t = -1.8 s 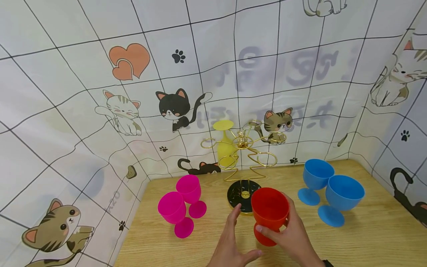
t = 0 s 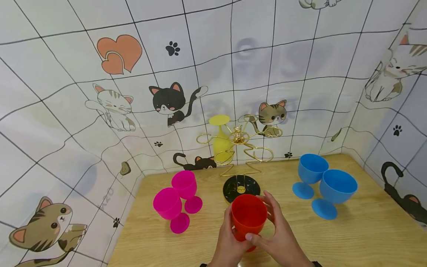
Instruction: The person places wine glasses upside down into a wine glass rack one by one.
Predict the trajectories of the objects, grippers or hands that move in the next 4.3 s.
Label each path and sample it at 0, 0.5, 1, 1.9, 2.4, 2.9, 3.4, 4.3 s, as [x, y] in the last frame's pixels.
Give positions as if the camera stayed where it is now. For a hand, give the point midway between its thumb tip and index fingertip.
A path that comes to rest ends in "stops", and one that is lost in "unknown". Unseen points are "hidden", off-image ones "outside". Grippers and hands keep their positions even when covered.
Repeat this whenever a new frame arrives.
red plastic wine glass: [249, 219] [244, 216] [240, 213] [241, 216] [241, 217] [242, 217] [243, 213] [242, 210]
left hand: [251, 216] [246, 214] [244, 212] [250, 217] [252, 219] [253, 221] [251, 224] [231, 210]

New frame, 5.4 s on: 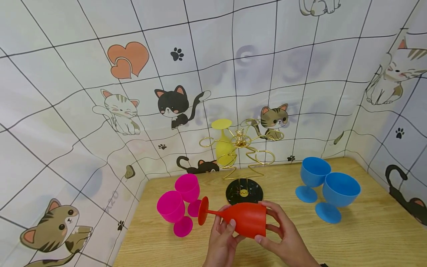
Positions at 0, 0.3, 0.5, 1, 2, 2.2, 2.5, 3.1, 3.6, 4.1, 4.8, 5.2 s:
red plastic wine glass: [240, 218] [239, 219] [239, 218] [243, 219] [248, 222] [249, 223] [249, 223] [249, 222] [252, 219] [252, 219] [259, 219] [261, 219]
left hand: [235, 209] [234, 209] [234, 209] [241, 211] [254, 218] [255, 218] [256, 219] [254, 215] [255, 216] [257, 217] [266, 219] [268, 219]
right hand: [261, 215] [260, 214] [261, 214] [261, 214] [255, 223] [255, 225] [253, 226] [254, 228] [255, 225] [254, 224] [259, 223] [259, 223]

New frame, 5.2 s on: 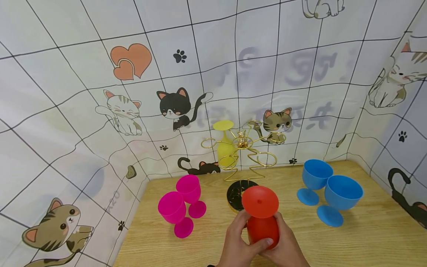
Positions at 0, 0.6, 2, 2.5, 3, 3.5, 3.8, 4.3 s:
red plastic wine glass: [262, 222] [264, 220] [296, 186] [306, 164] [299, 154] [291, 151] [285, 150] [274, 145]
left hand: [269, 221] [268, 220] [254, 222] unknown
right hand: [261, 226] [261, 224] [292, 188] [305, 166] [300, 155] [292, 152] [286, 151] [275, 148]

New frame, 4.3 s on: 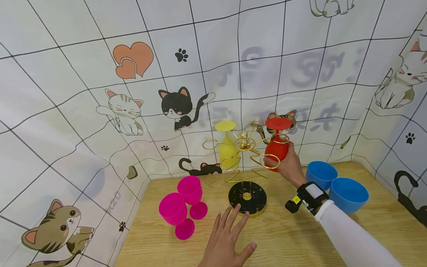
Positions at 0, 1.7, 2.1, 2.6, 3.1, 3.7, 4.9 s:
red plastic wine glass: [277, 146] [256, 145] stops
right hand: [278, 149] [256, 144] [257, 147] [260, 147] [275, 148] [278, 182] [274, 226]

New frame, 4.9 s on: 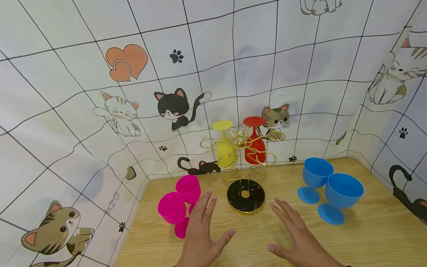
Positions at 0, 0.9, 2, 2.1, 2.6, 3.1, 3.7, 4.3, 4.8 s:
pink plastic wine glass: [175, 213] [175, 213] [173, 213] [172, 213] [165, 212] [188, 214] [219, 215] [247, 221] [253, 224]
left hand: [228, 214] [165, 206] [174, 209] [174, 209] [169, 209] [194, 212] [225, 211] [252, 217] [257, 220]
right hand: [271, 222] [270, 227] [271, 229] [271, 229] [273, 229] [274, 224] [273, 219] [265, 216] [260, 217]

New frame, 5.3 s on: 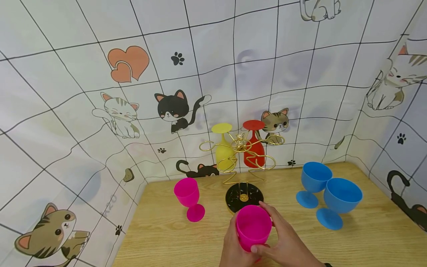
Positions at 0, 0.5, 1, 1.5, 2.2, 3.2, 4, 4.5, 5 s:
pink plastic wine glass: [253, 229] [253, 230] [254, 229] [254, 229] [244, 225] [241, 226] [240, 228] [240, 228] [240, 223]

